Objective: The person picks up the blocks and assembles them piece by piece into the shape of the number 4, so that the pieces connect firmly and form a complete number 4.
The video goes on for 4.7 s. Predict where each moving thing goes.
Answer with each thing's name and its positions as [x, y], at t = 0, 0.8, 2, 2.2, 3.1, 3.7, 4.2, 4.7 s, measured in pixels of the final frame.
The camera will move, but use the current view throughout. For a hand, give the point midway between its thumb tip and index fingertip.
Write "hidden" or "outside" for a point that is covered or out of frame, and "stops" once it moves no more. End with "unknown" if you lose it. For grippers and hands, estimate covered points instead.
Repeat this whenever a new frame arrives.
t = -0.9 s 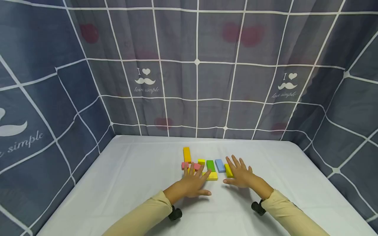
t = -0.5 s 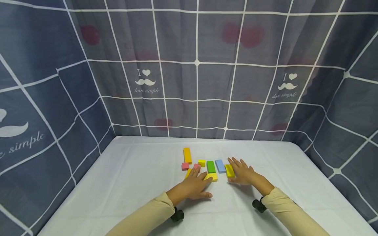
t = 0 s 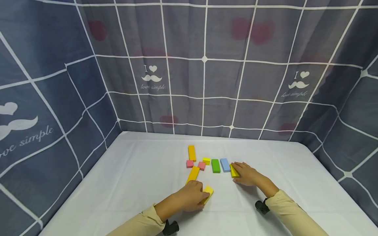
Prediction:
pale yellow rectangular block: [207, 195] [206, 222] [209, 230] [209, 231] [208, 231] [208, 228] [209, 230] [208, 224]
bright yellow rectangular block: [234, 170] [227, 188] [207, 207] [207, 208] [206, 208] [206, 207] [208, 210] [207, 210]
left hand: [204, 206] [204, 234] outside outside outside [210, 233] [207, 232] outside
right hand: [233, 174] [227, 192] [206, 211] [206, 211] [205, 211] [206, 210] [209, 205] unknown

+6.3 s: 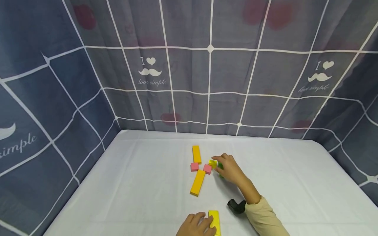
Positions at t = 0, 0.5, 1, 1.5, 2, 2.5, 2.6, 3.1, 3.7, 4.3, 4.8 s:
small yellow square block: [213, 163] [213, 164] [216, 168] [216, 177] [215, 194] [212, 198] stops
right hand: [213, 165] [212, 169] [214, 172] [215, 179] [215, 197] [215, 203] stops

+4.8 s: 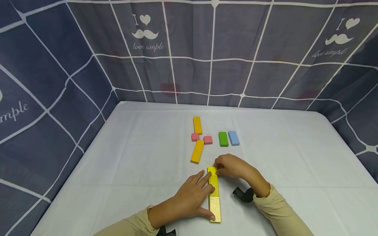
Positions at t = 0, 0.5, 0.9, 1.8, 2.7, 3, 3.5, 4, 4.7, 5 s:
green rectangular block: [223, 139] [223, 139] [223, 139] [223, 139] [222, 143] [224, 145] [226, 149] [226, 152] stops
right hand: [215, 174] [215, 174] [214, 165] [219, 155] [220, 157] [220, 155] [224, 157] [223, 154] [224, 151] [226, 153]

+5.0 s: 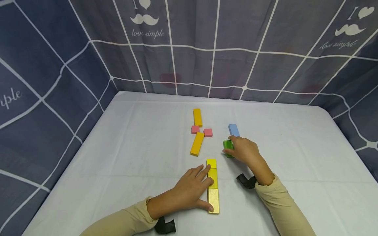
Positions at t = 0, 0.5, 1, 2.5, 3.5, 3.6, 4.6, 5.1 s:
green rectangular block: [229, 148] [228, 152] [225, 162] [224, 164] [224, 164] [224, 164] [225, 166] [226, 167]
right hand: [227, 147] [229, 153] [227, 162] [224, 165] [223, 165] [223, 165] [218, 160] [202, 143]

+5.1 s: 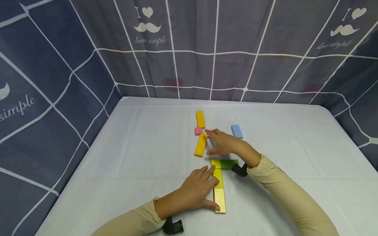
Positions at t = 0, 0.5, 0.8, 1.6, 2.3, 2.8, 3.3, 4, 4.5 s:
long orange-yellow block: [201, 146] [200, 145] [199, 146] [204, 151] [208, 150] [212, 151] [213, 151] [215, 150] [215, 148]
small pink square block: [209, 136] [208, 130] [204, 128] stops
left hand: [218, 199] [218, 199] [218, 199] [218, 202] [219, 205] [219, 207] [219, 207] [217, 203] [217, 199]
right hand: [206, 144] [198, 146] [195, 146] [199, 152] [206, 152] [211, 155] [212, 156] [214, 154] [218, 165]

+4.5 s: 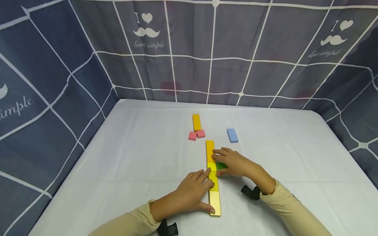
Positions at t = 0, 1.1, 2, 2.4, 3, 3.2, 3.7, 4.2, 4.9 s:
light blue rectangular block: [233, 135] [233, 135] [233, 135] [233, 135] [233, 135] [233, 135] [233, 135] [233, 135] [228, 128]
left hand: [213, 202] [214, 200] [213, 197] [212, 181] [199, 141] [198, 141] [219, 132] [235, 132] [228, 130]
right hand: [214, 168] [215, 180] stops

